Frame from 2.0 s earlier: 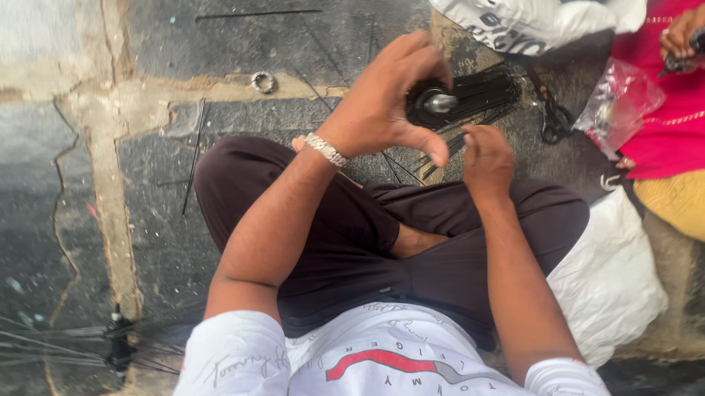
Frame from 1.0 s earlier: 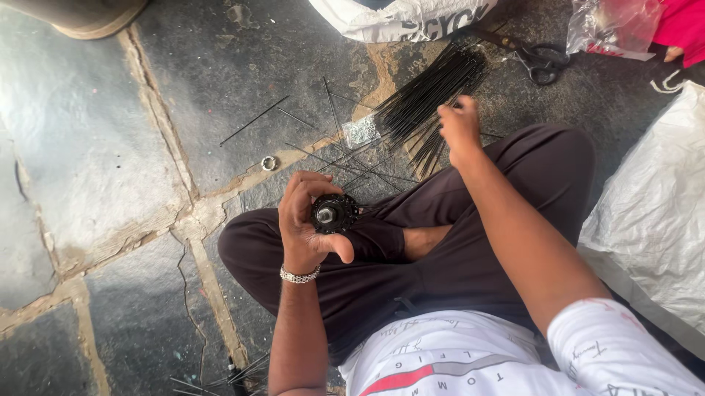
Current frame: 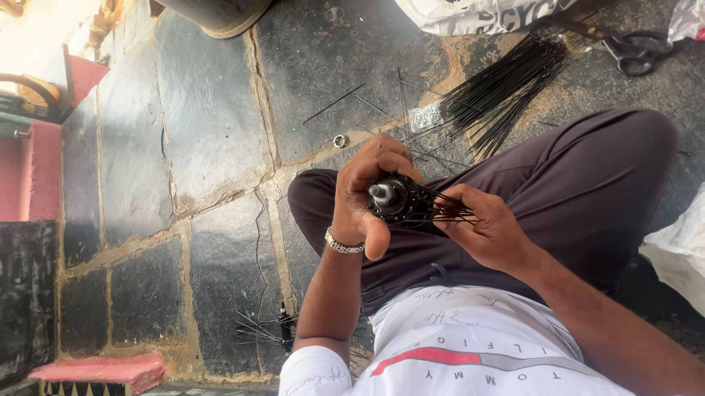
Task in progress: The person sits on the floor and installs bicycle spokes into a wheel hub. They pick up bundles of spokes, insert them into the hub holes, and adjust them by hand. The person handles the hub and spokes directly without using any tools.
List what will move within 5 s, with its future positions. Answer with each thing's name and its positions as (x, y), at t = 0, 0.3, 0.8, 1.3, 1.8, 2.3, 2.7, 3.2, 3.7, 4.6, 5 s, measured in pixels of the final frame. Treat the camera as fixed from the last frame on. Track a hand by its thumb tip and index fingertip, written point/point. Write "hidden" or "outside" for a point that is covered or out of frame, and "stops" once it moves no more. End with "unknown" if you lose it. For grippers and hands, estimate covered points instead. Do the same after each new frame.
black bicycle wheel hub with spokes: (394, 198) (402, 172) (406, 165) (395, 165) (381, 152) (393, 149) (404, 154) (434, 146) (400, 83) (369, 86) (366, 106)
left hand: (367, 262)/(406, 179) (374, 222)/(399, 137) (463, 199)/(461, 185) (445, 183)/(447, 175) (435, 193)/(441, 193) (436, 197)/(446, 196) (452, 195)/(451, 190) (448, 193)/(430, 171) (471, 172)/(450, 136) (471, 174)/(467, 130) (378, 141)/(429, 111)
right hand: (438, 221)/(438, 206) (473, 200)/(476, 188) (472, 197)/(481, 181) (451, 204)/(463, 185) (448, 208)/(456, 193) (456, 209)/(459, 200) (465, 219)/(465, 189) (486, 192)/(493, 178) (486, 118)/(484, 107) (421, 105)/(421, 80) (423, 130)/(423, 105)

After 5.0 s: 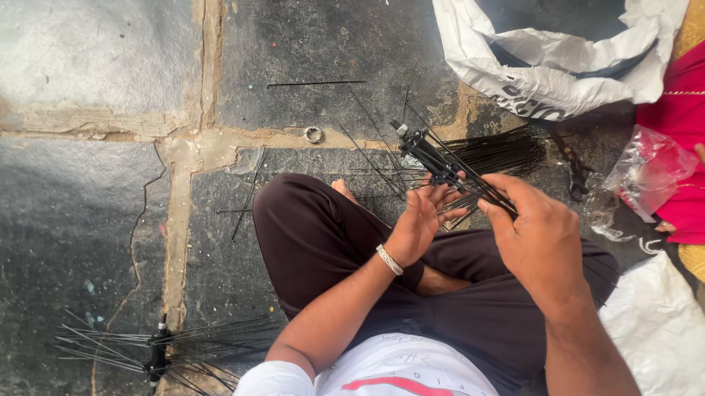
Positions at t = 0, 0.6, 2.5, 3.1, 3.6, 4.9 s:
black bicycle wheel hub with spokes: (426, 154) (416, 182) (570, 226) (440, 227) (433, 216) (429, 201)
left hand: (409, 189)/(450, 175) (369, 150)/(439, 128) unknown
right hand: (483, 200)/(489, 177) (474, 238)/(486, 222) (456, 269)/(473, 242) (467, 284)/(445, 273) (445, 279)/(426, 270) (504, 223)/(502, 228)

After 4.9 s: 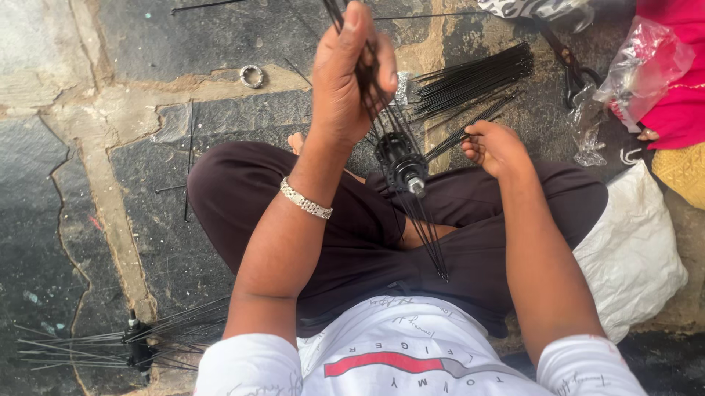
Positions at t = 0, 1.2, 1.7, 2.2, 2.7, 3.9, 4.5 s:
black bicycle wheel hub with spokes: (401, 162) (380, 153) (380, 154) (388, 168) (395, 174) (402, 176) (401, 175)
small bunch of black spokes: (468, 131) (529, 235) (527, 233) (502, 246) (487, 255) (501, 246) (503, 246)
left hand: (350, 17)/(368, 49) (361, 30)/(366, 52) (359, 31)/(366, 53) (369, 27)/(375, 55) (372, 30)/(381, 58) (359, 31)/(370, 68) (357, 29)/(369, 66)
right hand: (471, 126)/(468, 131) (497, 214)/(499, 204) (497, 212)/(500, 202) (477, 218)/(477, 213) (462, 226)/(464, 223) (473, 231)/(487, 214) (483, 226)/(491, 219)

